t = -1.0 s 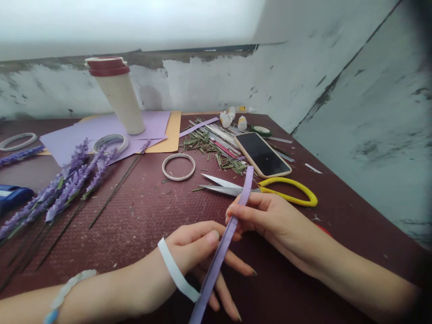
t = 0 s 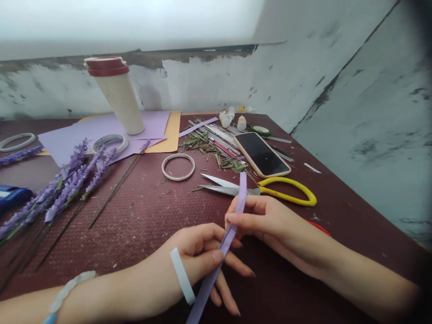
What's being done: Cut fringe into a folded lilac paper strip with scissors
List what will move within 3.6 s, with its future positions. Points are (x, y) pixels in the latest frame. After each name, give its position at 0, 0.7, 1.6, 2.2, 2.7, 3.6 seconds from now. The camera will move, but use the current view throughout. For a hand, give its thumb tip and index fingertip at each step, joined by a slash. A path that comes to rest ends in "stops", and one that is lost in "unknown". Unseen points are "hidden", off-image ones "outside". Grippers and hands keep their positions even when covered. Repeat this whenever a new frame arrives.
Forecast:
lilac paper strip: (223, 248) (226, 246) (221, 245) (217, 246) (220, 241) (205, 238)
left hand: (241, 247)/(239, 249) (239, 254)/(241, 245) (238, 255)/(238, 241) (227, 221)/(240, 237) (239, 243)/(238, 235) (230, 226)/(223, 218)
right hand: (220, 229)/(230, 226) (219, 222)/(229, 221) (218, 222)/(230, 217) (219, 220)/(232, 214) (219, 215)/(231, 213) (228, 200)/(229, 195)

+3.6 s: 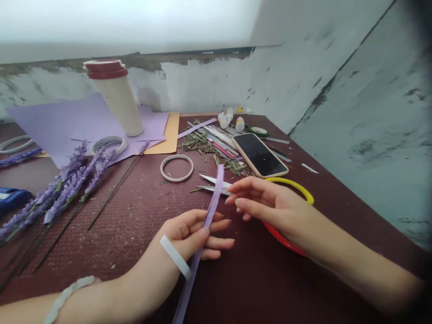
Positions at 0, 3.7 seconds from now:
lilac paper strip: (202, 238) (192, 234)
left hand: (226, 226)/(220, 218) (211, 213)/(205, 209)

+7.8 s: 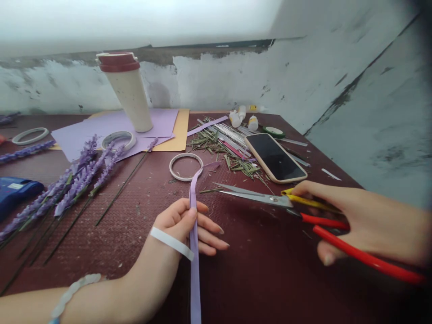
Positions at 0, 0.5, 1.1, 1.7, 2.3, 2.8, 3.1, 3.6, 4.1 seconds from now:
lilac paper strip: (194, 236) (215, 248) (208, 251) (211, 255) (217, 251) (216, 255) (217, 257) (215, 276) (217, 311)
scissors with red and yellow handles: (290, 203) (266, 197) stops
left hand: (224, 205)/(206, 212) (246, 231)/(228, 237) (237, 237)/(229, 227) (236, 239)/(240, 225) (238, 253)/(237, 227) (250, 245)/(245, 241) (243, 250)/(243, 245) (250, 270)/(247, 252) (251, 301)/(243, 277)
right hand: (299, 237)/(284, 205) (214, 233)/(224, 232) (211, 207)/(215, 209) (211, 212)/(218, 213) (215, 202)/(221, 213) (219, 199)/(225, 205) (225, 203)/(226, 208) (215, 196)/(207, 188) unknown

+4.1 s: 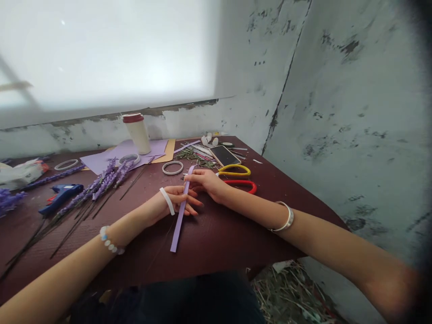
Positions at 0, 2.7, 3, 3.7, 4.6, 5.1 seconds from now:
lilac paper strip: (182, 208) (178, 196) (176, 192) (175, 184) (179, 192) (179, 193)
left hand: (194, 197)/(195, 197) (187, 179)/(188, 191) (183, 173)/(187, 189) (179, 171)/(186, 190) (188, 179)/(191, 193) (186, 179)/(194, 192)

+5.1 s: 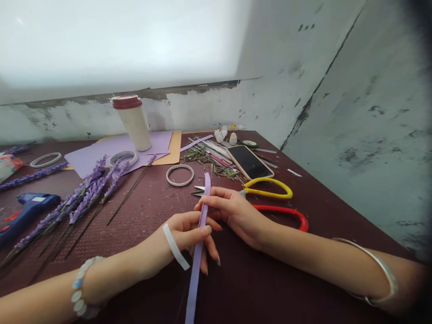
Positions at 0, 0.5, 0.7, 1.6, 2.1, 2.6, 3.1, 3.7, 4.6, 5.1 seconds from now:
lilac paper strip: (199, 244) (196, 246) (197, 245) (196, 246) (197, 247) (197, 247) (194, 249) (194, 250) (184, 238) (174, 244)
left hand: (213, 221)/(219, 230) (202, 203)/(219, 234) (209, 217)/(218, 235) (208, 225)/(220, 237) (215, 228)/(220, 237) (214, 229)/(220, 237) (205, 207)/(224, 226) (213, 218)/(222, 228) (196, 209)/(203, 206) (191, 213)/(196, 212)
right hand: (195, 201)/(202, 205) (194, 201)/(200, 206) (192, 202)/(199, 207) (193, 201)/(200, 207) (192, 205)/(201, 208) (192, 204)/(201, 207) (192, 201)/(200, 204) (191, 203)/(200, 206) (249, 213)/(253, 201) (249, 203)/(254, 200)

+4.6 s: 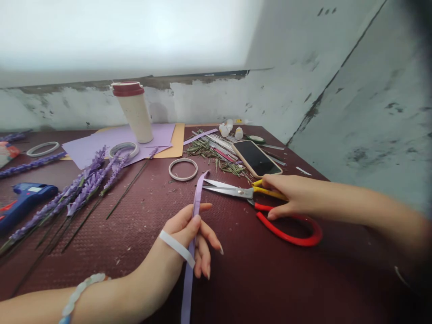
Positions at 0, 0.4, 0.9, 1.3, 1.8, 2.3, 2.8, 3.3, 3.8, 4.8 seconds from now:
lilac paper strip: (192, 244) (180, 252) (165, 253) (165, 254) (161, 258) (152, 248) (164, 290) (197, 269) (196, 266) (198, 264)
scissors with red and yellow handles: (250, 194) (257, 191) (252, 198) (247, 205) (239, 215) (239, 211) (239, 206) stops
left hand: (207, 211)/(212, 206) (202, 216)/(205, 214) (185, 211)/(188, 215) (192, 214)/(187, 246) (191, 217)/(186, 250) (172, 199)/(169, 210) (184, 238)/(207, 256) (208, 240)/(230, 254) (205, 239)/(227, 250) (214, 237)/(227, 250)
right hand: (261, 214)/(265, 201) (263, 205)/(269, 201) unknown

